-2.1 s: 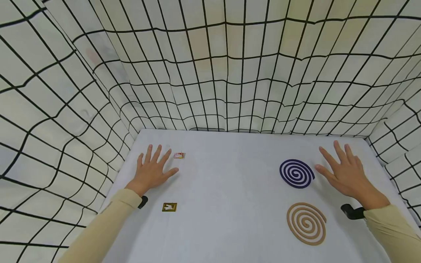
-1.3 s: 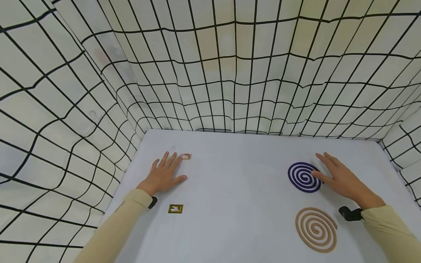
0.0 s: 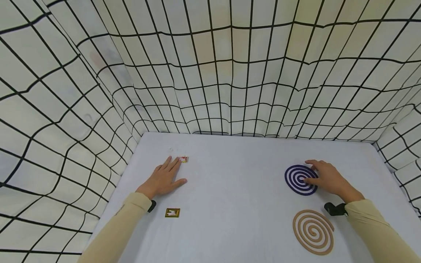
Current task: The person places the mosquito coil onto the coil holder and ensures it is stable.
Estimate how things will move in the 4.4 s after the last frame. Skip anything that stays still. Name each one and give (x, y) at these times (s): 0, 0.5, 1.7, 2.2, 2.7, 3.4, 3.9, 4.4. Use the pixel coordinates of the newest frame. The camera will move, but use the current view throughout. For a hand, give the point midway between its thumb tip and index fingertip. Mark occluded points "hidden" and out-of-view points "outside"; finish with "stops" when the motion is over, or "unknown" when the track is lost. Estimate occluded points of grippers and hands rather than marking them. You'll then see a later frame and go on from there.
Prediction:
purple mosquito coil: (301, 179) (303, 181) (306, 181) (301, 178) (296, 172) (282, 162) (270, 155) (264, 152)
right hand: (296, 171) (298, 176) (298, 177) (294, 172) (288, 168) (277, 154) (267, 148) (259, 146)

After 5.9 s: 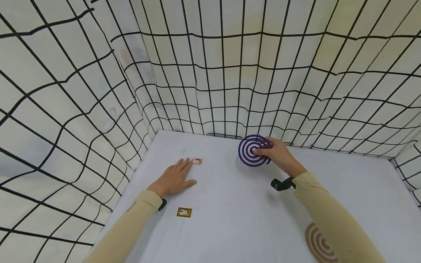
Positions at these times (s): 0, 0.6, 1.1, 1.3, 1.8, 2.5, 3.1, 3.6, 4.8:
purple mosquito coil: (255, 150) (242, 147) (230, 147) (227, 147) (219, 148) (212, 152) (207, 153) (205, 155) (201, 158)
right hand: (251, 144) (237, 141) (224, 142) (220, 143) (213, 144) (203, 150) (199, 151) (197, 152) (196, 153)

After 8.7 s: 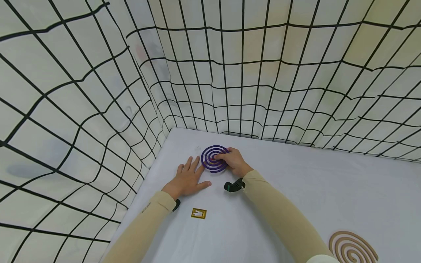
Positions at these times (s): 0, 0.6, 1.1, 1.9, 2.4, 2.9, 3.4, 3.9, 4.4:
right hand: (209, 154) (209, 155) (209, 155) (210, 154) (212, 151) (217, 148) (221, 151) (225, 152) (229, 152)

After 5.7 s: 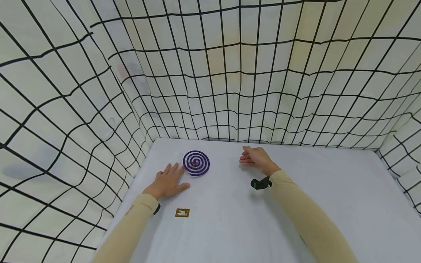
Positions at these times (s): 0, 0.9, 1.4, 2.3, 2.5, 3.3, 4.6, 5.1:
left hand: (179, 174) (172, 184) (172, 193) (171, 209) (171, 212) (172, 221) (173, 218) (174, 218)
right hand: (234, 151) (252, 156) (262, 161) (282, 172) (288, 176) (307, 189) (313, 217) (314, 219)

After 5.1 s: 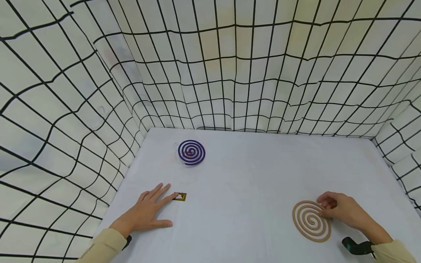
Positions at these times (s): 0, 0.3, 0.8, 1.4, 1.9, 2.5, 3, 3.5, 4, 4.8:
tan mosquito coil: (312, 221) (312, 222) (313, 221) (312, 222) (313, 224) (311, 223) (310, 215) (311, 205) (301, 200) (286, 194)
right hand: (308, 206) (307, 206) (309, 208) (307, 207) (308, 211) (304, 213) (301, 206) (303, 193) (291, 192) (276, 188)

